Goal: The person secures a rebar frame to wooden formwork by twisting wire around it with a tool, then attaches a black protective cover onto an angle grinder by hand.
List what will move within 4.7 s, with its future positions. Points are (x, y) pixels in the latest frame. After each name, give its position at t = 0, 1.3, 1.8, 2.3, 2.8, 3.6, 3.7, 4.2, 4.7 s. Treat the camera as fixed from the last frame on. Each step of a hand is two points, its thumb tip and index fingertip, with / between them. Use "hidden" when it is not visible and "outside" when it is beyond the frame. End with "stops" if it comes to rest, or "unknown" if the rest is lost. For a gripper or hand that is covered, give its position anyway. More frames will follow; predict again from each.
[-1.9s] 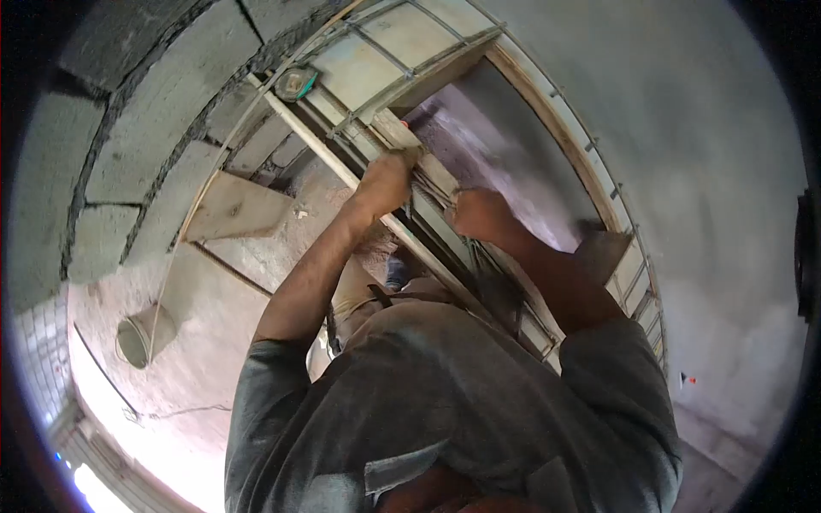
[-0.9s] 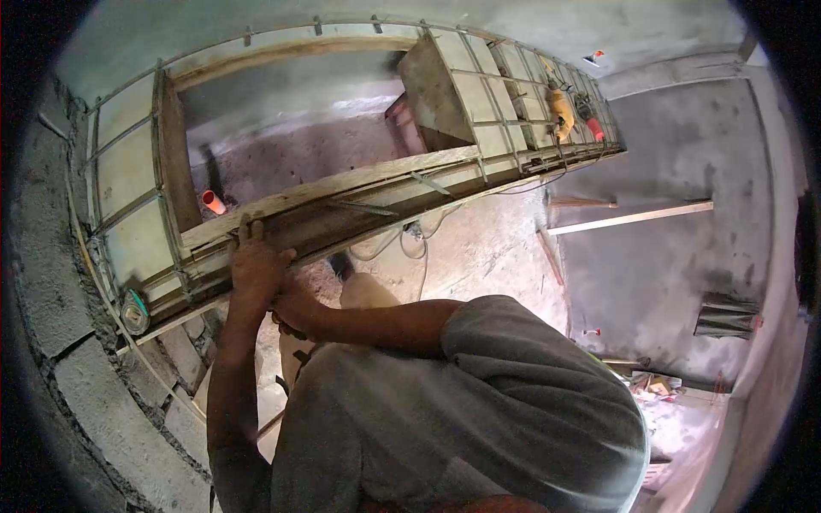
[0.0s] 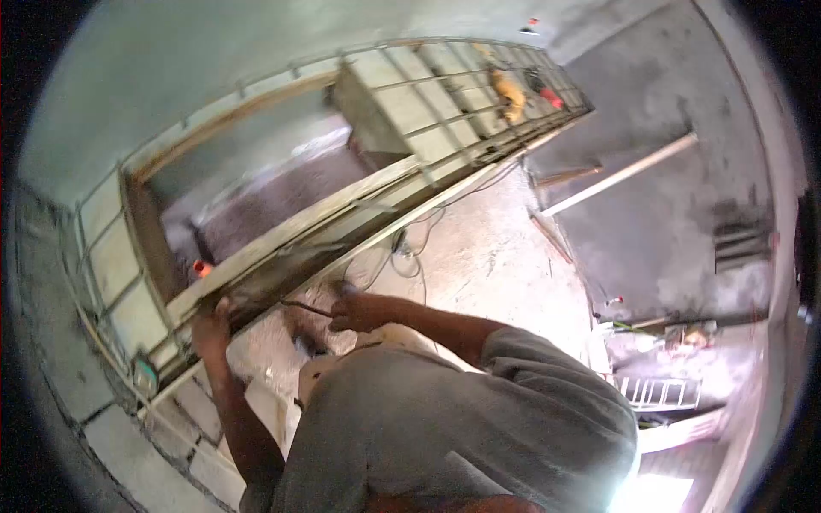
hooked steel wire-twisting tool: (309, 308) (575, 252) (591, 181) (578, 121) (559, 108) (568, 107) (568, 107) hidden hidden
yellow-handled pliers: hidden (517, 94) (517, 94) (517, 94) (543, 68) (583, 118) (580, 133) (613, 304) (584, 392)
left hand: (223, 298)/(210, 296) (571, 241)/(566, 239) (566, 128)/(556, 127) (533, 106)/(525, 103) (551, 79)/(548, 80) (600, 136)/(596, 132) (595, 160)/(588, 159) (635, 295)/(618, 304) (607, 373)/(602, 378)
right hand: (338, 331)/(334, 320) (589, 253)/(580, 254) (599, 182)/(595, 182) (585, 123)/(584, 121) (571, 111)/(569, 109) (599, 122)/(585, 122) (594, 142)/(584, 143) (622, 299)/(614, 297) (593, 384)/(587, 386)

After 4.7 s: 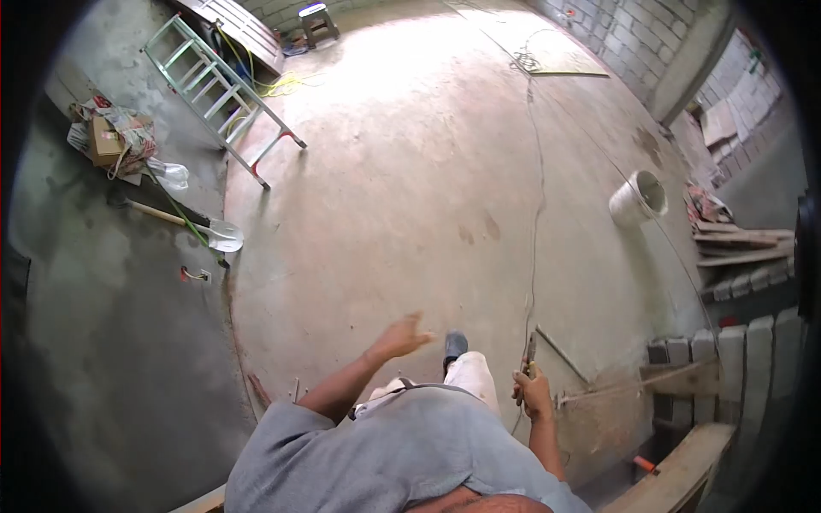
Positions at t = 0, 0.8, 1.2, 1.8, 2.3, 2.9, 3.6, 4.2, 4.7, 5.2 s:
yellow-handled pliers: (529, 357) (497, 181) (473, 101) (428, 33) (392, 16) outside (307, 8) (304, 16) stops
left hand: (429, 337)/(419, 312) (348, 176)/(342, 185) (356, 88)/(348, 95) (342, 69)/(338, 75) (322, 15)/(322, 19) (295, 21)/(297, 27) (280, 26)/(280, 30) (288, 44)/(288, 48) (291, 52)/(289, 54) (289, 43)/(288, 44)
right hand: (515, 368)/(517, 362) (499, 179)/(502, 181) (469, 96)/(470, 98) (425, 29)/(427, 29) (387, 12)/(389, 13) outside (304, 3)/(304, 3) (300, 17)/(301, 14) stops

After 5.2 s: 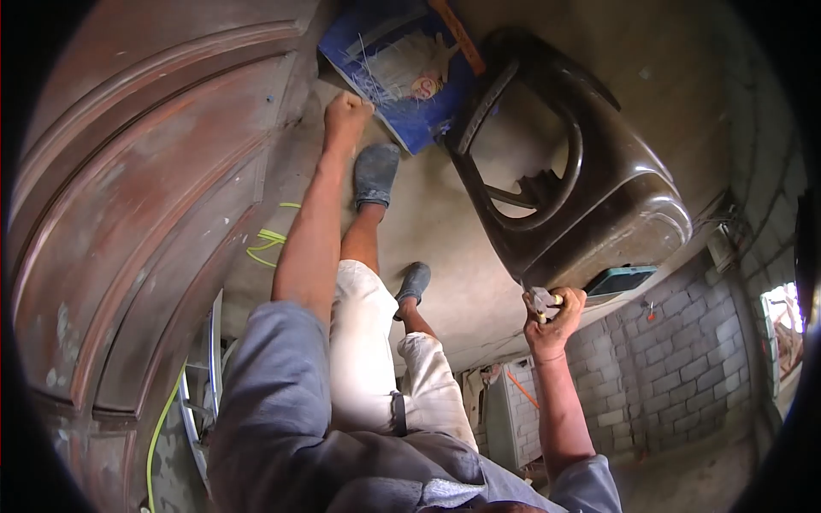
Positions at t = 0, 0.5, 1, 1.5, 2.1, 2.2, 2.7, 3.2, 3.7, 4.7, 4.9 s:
yellow-handled pliers: (543, 303) (508, 244) (383, 150) stops
bundle of tie wires: (381, 81) (313, 340) (390, 410) (389, 421) (391, 478) (390, 479) (402, 493) (423, 508) (414, 477) (439, 483) (479, 508)
left hand: (373, 103)/(364, 105) (266, 388)/(254, 381) (343, 467)/(340, 460) (367, 464)/(365, 454) (382, 508)/(375, 501) (388, 507)/(370, 500) outside/(395, 503) outside (410, 503)/(398, 485) (412, 509)/(410, 499) (392, 503)/(387, 494)
right hand: (538, 299)/(556, 289) (492, 340)/(529, 318) (406, 414)/(391, 379) (408, 437)/(420, 423) (396, 503)/(391, 499) (401, 506)/(393, 503) outside outside outside outside outside

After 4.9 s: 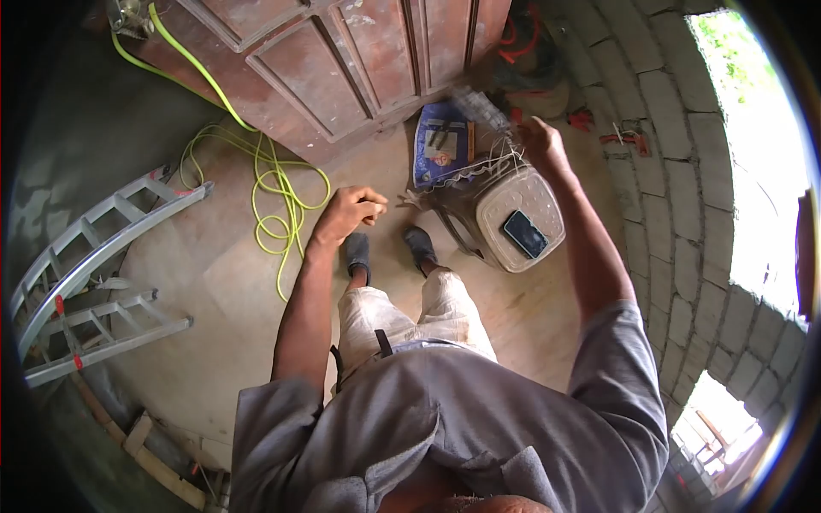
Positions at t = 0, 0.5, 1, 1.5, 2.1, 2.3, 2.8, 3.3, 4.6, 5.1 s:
bundle of tie wires: (485, 135) (432, 141) (425, 160) (431, 170) hidden hidden hidden (257, 472) (160, 474) (154, 477)
left hand: (384, 199)/(386, 191) (440, 125)/(423, 130) (414, 132)/(412, 139) (399, 136)/(401, 147) (416, 224)/(391, 176) (366, 300)/(324, 267) (289, 449)/(274, 443) (257, 472)/(253, 470) (159, 477)/(159, 473) (149, 477)/(150, 474)
right hand: (516, 127)/(516, 127) (461, 152)/(463, 157) (497, 154)/(498, 159) (479, 185)/(481, 184) (431, 216)/(426, 212) (349, 292)/(344, 287) (273, 451)/(275, 447) (250, 476)/(252, 473) (157, 473)/(159, 472) (148, 472)/(151, 471)

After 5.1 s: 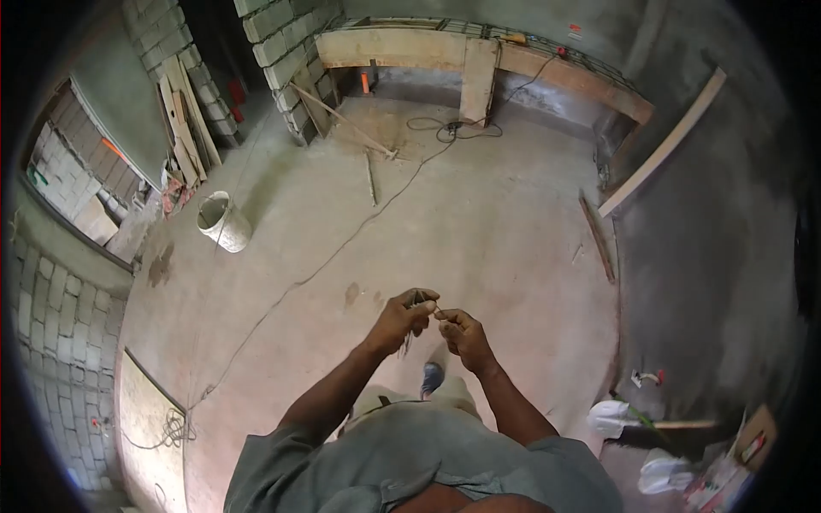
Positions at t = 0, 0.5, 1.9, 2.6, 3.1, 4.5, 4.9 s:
bundle of tie wires: (413, 318) (447, 185) hidden hidden hidden (444, 32) (444, 32)
left hand: (432, 301)/(435, 297) (459, 149)/(461, 155) (440, 21)/(435, 22) (441, 20)/(444, 21) (452, 19)/(453, 22) (450, 31)/(450, 31) (440, 18)/(440, 19)
right hand: (446, 315)/(437, 317) (466, 165)/(463, 171) (473, 56)/(472, 58) (445, 23)/(444, 25) (474, 22)/(473, 24) (587, 68)/(590, 69) (465, 21)/(464, 25)

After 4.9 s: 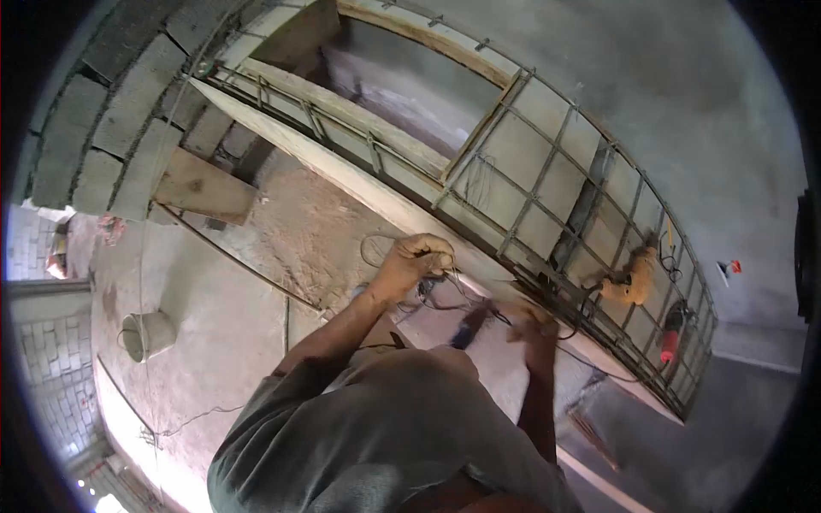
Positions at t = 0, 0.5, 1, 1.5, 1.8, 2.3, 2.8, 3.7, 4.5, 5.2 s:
hooked steel wire-twisting tool: (496, 312) (410, 177) (372, 169) (358, 162) (388, 140) (383, 137) (399, 139) (394, 137) (417, 151) (420, 159)
single piece of tie wire: (446, 267) (338, 176) (249, 197) (294, 109) (327, 104) (354, 138) hidden hidden hidden hidden
left hand: (446, 255)/(448, 252) (342, 176)/(341, 159) (254, 184)/(254, 182) (296, 108)/(300, 103) (322, 110)/(329, 100) (352, 138)/(362, 136) (362, 153)/(371, 158) (362, 160)/(369, 164) (363, 165)/(367, 170) (363, 169)/(370, 169)
right hand: (527, 314)/(521, 299) (392, 203)/(407, 207) (397, 183)/(411, 175) (392, 169)/(400, 169) (411, 162)/(417, 163) (395, 160)/(407, 163) (398, 165)/(414, 174) (394, 160)/(409, 164) (404, 172)/(414, 181) (403, 165)/(410, 177)

